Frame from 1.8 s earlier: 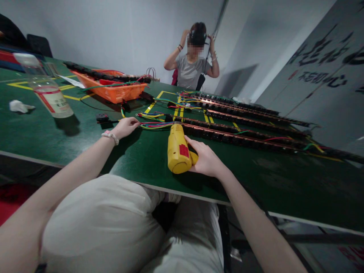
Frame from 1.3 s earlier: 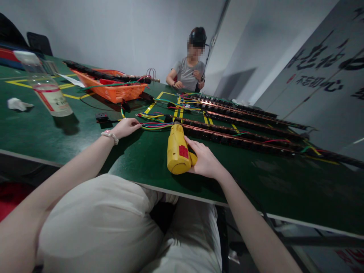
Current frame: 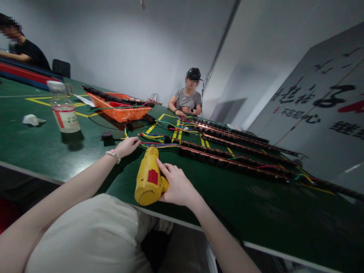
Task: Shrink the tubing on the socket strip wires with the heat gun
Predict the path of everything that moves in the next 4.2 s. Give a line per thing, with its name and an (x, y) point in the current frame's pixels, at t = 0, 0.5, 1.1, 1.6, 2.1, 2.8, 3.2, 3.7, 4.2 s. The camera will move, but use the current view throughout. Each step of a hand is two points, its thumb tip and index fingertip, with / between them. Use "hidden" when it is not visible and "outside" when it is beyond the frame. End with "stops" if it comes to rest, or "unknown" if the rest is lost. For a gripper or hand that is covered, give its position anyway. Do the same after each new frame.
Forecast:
yellow heat gun: (150, 178) (132, 176) (147, 175) (165, 174) (175, 174) (152, 176) (128, 175) (128, 175) (148, 176)
right hand: (154, 199)/(156, 158) (139, 197)/(140, 157) (153, 195)/(153, 157) (168, 193)/(171, 158) (177, 192)/(182, 158) (154, 197)/(161, 159) (133, 197)/(140, 157) (131, 195)/(138, 157) (150, 197)/(154, 158)

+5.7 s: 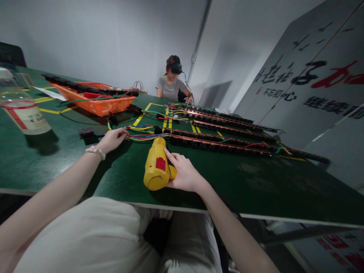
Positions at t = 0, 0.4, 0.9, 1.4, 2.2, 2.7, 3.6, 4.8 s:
yellow heat gun: (158, 165) (129, 172) (121, 171) (130, 171) (169, 163) (168, 164) (123, 172) (166, 163)
right hand: (161, 185)/(164, 148) (137, 191)/(136, 151) (130, 191)/(129, 151) (139, 190)/(135, 150) (173, 182)/(174, 148) (173, 183)/(174, 148) (133, 192)/(130, 152) (170, 181)/(171, 148)

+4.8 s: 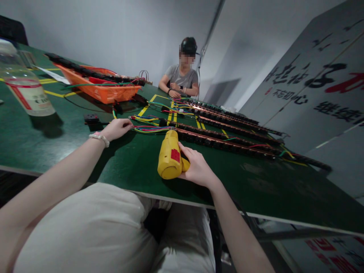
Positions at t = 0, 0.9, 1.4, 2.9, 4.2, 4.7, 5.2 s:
yellow heat gun: (171, 156) (144, 160) (125, 162) (170, 156) (123, 158) (150, 159) (172, 156)
right hand: (174, 175)/(177, 141) (150, 180)/(152, 142) (131, 181)/(134, 141) (174, 175)/(177, 141) (133, 177)/(136, 140) (157, 179)/(157, 142) (177, 175)/(179, 142)

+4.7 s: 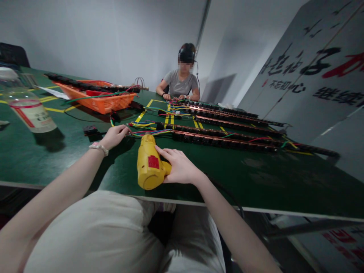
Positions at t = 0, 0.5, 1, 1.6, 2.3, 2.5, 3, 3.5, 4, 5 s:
yellow heat gun: (150, 163) (172, 158) (172, 159) (154, 160) (143, 164) (147, 162) (160, 156) (163, 157) (163, 157) (145, 155)
left hand: (129, 129)/(130, 133) (129, 129)/(130, 134) (140, 138)/(137, 137) (139, 136)/(138, 137) (136, 131)/(136, 132) (136, 132)/(136, 133) (141, 133)/(137, 135) (136, 135)/(136, 136) (138, 130)/(137, 130) (134, 123)/(138, 127)
right hand: (156, 182)/(153, 146) (176, 177)/(175, 144) (178, 177)/(177, 144) (161, 178)/(161, 144) (153, 182)/(149, 146) (157, 182)/(154, 146) (171, 177)/(170, 143) (200, 140)/(216, 137) (195, 142)/(212, 136) (149, 131)/(151, 141)

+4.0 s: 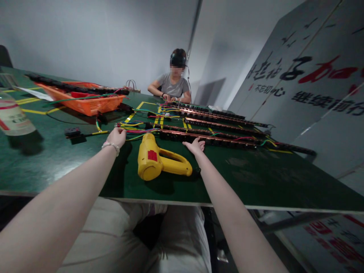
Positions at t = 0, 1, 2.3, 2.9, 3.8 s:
yellow heat gun: (151, 158) (133, 157) (155, 154) (135, 155) (139, 155)
left hand: (125, 131)/(125, 132) (121, 125)/(126, 128) (125, 132)/(129, 131) (122, 126)/(127, 129) (123, 128)/(127, 129)
right hand: (183, 143)/(200, 137) (135, 132)/(138, 143) (160, 138)/(162, 143) (143, 138)/(144, 144) (147, 139)/(149, 145)

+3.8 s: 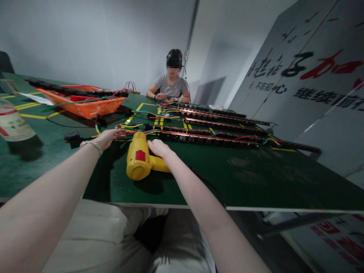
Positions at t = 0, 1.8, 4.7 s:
yellow heat gun: (139, 157) (129, 159) (128, 160)
right hand: (147, 141)/(148, 146) (136, 141)/(139, 147) (138, 143)/(140, 148)

